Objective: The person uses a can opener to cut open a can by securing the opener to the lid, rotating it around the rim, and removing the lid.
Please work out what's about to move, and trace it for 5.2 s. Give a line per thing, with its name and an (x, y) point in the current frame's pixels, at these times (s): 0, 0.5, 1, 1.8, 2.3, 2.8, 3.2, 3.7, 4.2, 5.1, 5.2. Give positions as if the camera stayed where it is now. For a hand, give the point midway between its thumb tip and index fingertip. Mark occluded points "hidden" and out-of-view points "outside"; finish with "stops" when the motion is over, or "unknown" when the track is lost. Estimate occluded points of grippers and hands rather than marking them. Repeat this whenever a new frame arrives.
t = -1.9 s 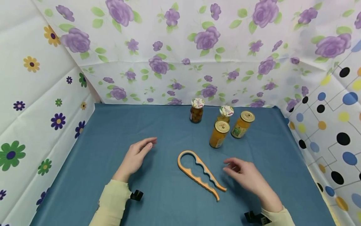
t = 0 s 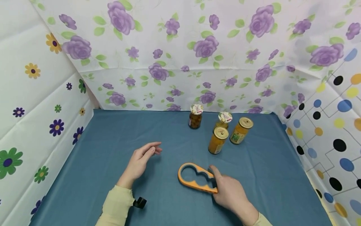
orange jar opener: (201, 180) (203, 174) (215, 153) (237, 134) (247, 133) (250, 133) (253, 132) (253, 132) (254, 132) (225, 137) (225, 136)
glass jar of yellow-orange food: (218, 141) (218, 141) (218, 141) (218, 141) (218, 141) (218, 141) (218, 143) (218, 143) (218, 141) (195, 141) (196, 142)
gold metal jar lid: (221, 132) (221, 132) (221, 132) (221, 132) (221, 132) (221, 132) (222, 135) (221, 135) (221, 134) (197, 133) (198, 134)
left hand: (156, 145) (160, 144) (168, 141) (190, 137) (201, 134) (213, 139) (215, 140) (219, 141) (220, 138) (200, 137) (200, 138)
right hand: (208, 178) (210, 172) (221, 151) (243, 134) (252, 134) (255, 134) (258, 134) (260, 135) (259, 134) (234, 137) (233, 135)

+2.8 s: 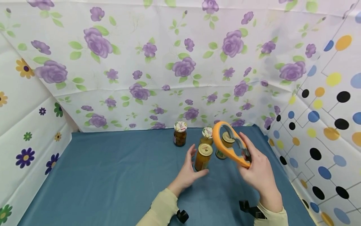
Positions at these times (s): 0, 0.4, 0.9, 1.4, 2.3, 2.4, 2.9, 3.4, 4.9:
orange jar opener: (232, 146) (235, 145) (236, 145) (236, 145) (209, 151) (209, 151) (195, 150) (189, 156) (189, 159)
glass jar of yellow-orange food: (203, 158) (203, 159) (203, 158) (203, 156) (178, 158) (179, 159) (185, 163) (187, 166) (185, 170)
gold metal jar lid: (205, 149) (205, 150) (205, 150) (205, 149) (179, 150) (180, 151) (186, 155) (190, 156) (188, 159)
left hand: (198, 154) (200, 155) (205, 156) (205, 152) (184, 154) (184, 154) (189, 160) (192, 159) (191, 163)
right hand: (237, 147) (240, 147) (241, 147) (240, 147) (217, 151) (216, 150) (204, 149) (198, 155) (198, 160)

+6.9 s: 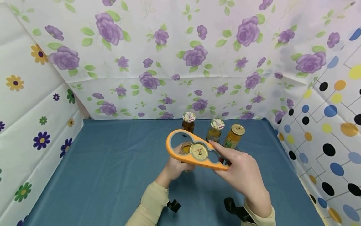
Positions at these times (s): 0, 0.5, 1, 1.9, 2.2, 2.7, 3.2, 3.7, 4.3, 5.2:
glass jar of yellow-orange food: (187, 154) (158, 150) (122, 137) (111, 132) stops
left hand: (195, 155) (166, 147) (129, 132) (114, 126) (114, 128) (115, 130) (110, 131) (100, 130) (110, 128) (177, 140)

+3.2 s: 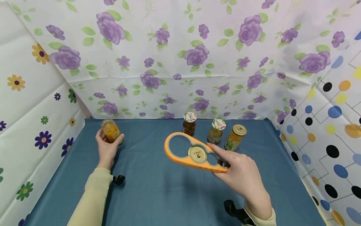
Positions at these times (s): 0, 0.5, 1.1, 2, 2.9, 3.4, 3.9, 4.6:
orange jar opener: (196, 154) (196, 153) (198, 151) (197, 152) (192, 158) (190, 161) stops
gold metal jar lid: (197, 154) (198, 153) (199, 152) (199, 152) (193, 159) (191, 161) stops
left hand: (111, 130) (101, 130) (110, 128) (177, 141) (189, 152) stops
right hand: (208, 155) (209, 154) (210, 153) (209, 153) (203, 158) (201, 159) stops

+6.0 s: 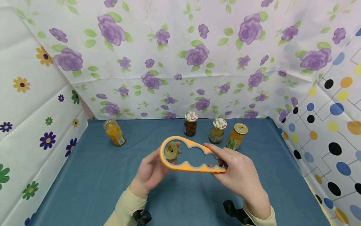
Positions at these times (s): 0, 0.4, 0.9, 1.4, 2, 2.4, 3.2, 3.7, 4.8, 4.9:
gold metal jar lid: (170, 151) (151, 145) (131, 142) (127, 140) (126, 141) (117, 146) (115, 154) stops
left hand: (169, 143) (150, 140) (131, 137) (126, 135) (127, 137) (120, 141) (116, 151) (115, 150) (110, 145) (107, 142)

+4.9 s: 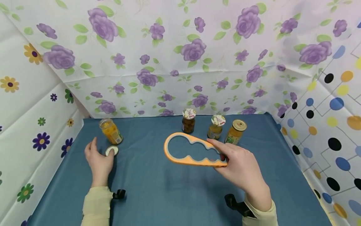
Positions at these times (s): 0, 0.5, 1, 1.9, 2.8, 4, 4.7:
orange jar opener: (197, 151) (217, 136) (227, 127) (227, 126) (209, 133) (191, 146) (192, 147)
dark jar with patterned white lid: (188, 121) (188, 121) (188, 121) (189, 118) (184, 140) (189, 151) (191, 152)
left hand: (103, 142) (123, 129) (178, 118) (190, 119) (189, 140) (193, 151) (196, 152)
right hand: (207, 151) (224, 140) (226, 136) (227, 135) (214, 140) (200, 142) (200, 144)

